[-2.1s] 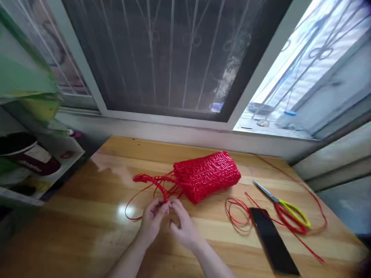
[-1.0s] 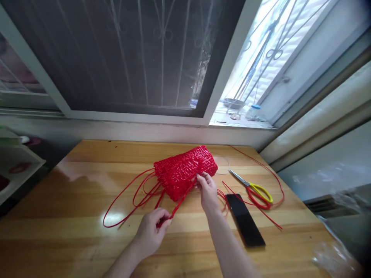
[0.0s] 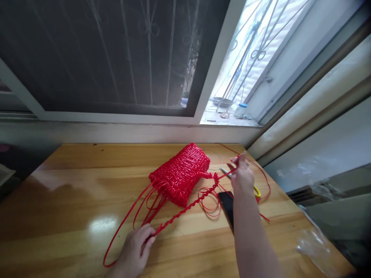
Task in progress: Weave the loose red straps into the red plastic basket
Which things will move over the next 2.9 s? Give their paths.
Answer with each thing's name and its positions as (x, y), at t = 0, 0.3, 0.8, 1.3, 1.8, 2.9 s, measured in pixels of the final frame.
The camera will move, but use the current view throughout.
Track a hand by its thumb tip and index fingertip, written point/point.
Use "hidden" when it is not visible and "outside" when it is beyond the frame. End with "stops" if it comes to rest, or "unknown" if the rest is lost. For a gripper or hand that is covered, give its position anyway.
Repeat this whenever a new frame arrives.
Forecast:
bundle of red straps: (188, 207) (192, 203) (183, 215) (172, 204) (175, 209) (179, 220)
left hand: (153, 237)/(156, 238) (151, 235)/(154, 238) (149, 238)/(152, 236) (150, 234)/(153, 234) (145, 231)/(148, 231) (155, 240)/(159, 241)
right hand: (245, 154)/(238, 161) (273, 127)/(264, 140) (197, 194)/(191, 181) (205, 148)/(202, 147) (208, 151)/(209, 150) (180, 220)/(178, 241)

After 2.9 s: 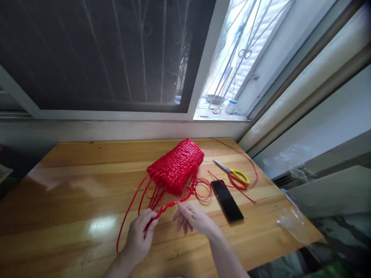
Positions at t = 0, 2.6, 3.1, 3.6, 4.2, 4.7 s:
bundle of red straps: (176, 203) hidden (157, 186) (168, 204) (172, 196) (171, 190)
right hand: (177, 203)/(176, 221) (191, 164)/(187, 159) (195, 149)/(193, 151) (195, 167)/(193, 166) (213, 161)/(212, 166) (207, 157)/(206, 159)

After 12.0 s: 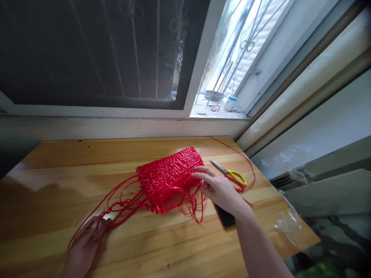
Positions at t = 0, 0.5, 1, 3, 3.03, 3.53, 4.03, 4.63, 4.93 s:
red woven plastic basket: (170, 176) (170, 176) (170, 176) (170, 176) (170, 176) (170, 176) (170, 176) (170, 176) (177, 183)
bundle of red straps: (154, 201) (153, 199) (153, 203) (158, 212) (158, 212) (160, 214) (162, 214) (164, 203) (171, 204)
left hand: (97, 225)/(96, 219) (95, 224)/(95, 219) (97, 225)/(96, 219) (101, 226)/(102, 219) (101, 226)/(102, 219) (102, 227)/(102, 220) (104, 231)/(103, 223) (105, 229)/(106, 221) (131, 228)/(132, 229)
right hand: (199, 187)/(193, 179) (257, 153)/(255, 157) (210, 172)/(212, 164) (231, 155)/(231, 159) (228, 157)/(228, 161) (191, 204)/(190, 199) (192, 212)/(194, 217) (229, 182)/(227, 184) (246, 148)/(247, 153)

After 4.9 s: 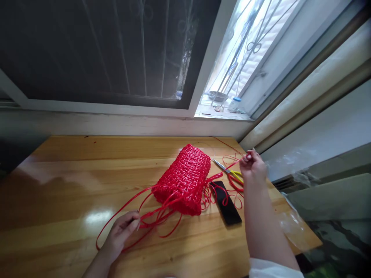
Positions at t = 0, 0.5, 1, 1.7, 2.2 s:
bundle of red straps: (176, 200) (175, 198) (170, 197) (162, 203) (166, 204)
left hand: (137, 221)/(137, 223) (145, 217)/(146, 217) (137, 215)/(137, 209) (154, 219)/(156, 221) (152, 206)/(154, 210)
right hand: (249, 148)/(251, 153) (249, 145)/(248, 150) (227, 179)/(234, 178) (168, 193)/(168, 197) (180, 197)/(190, 201)

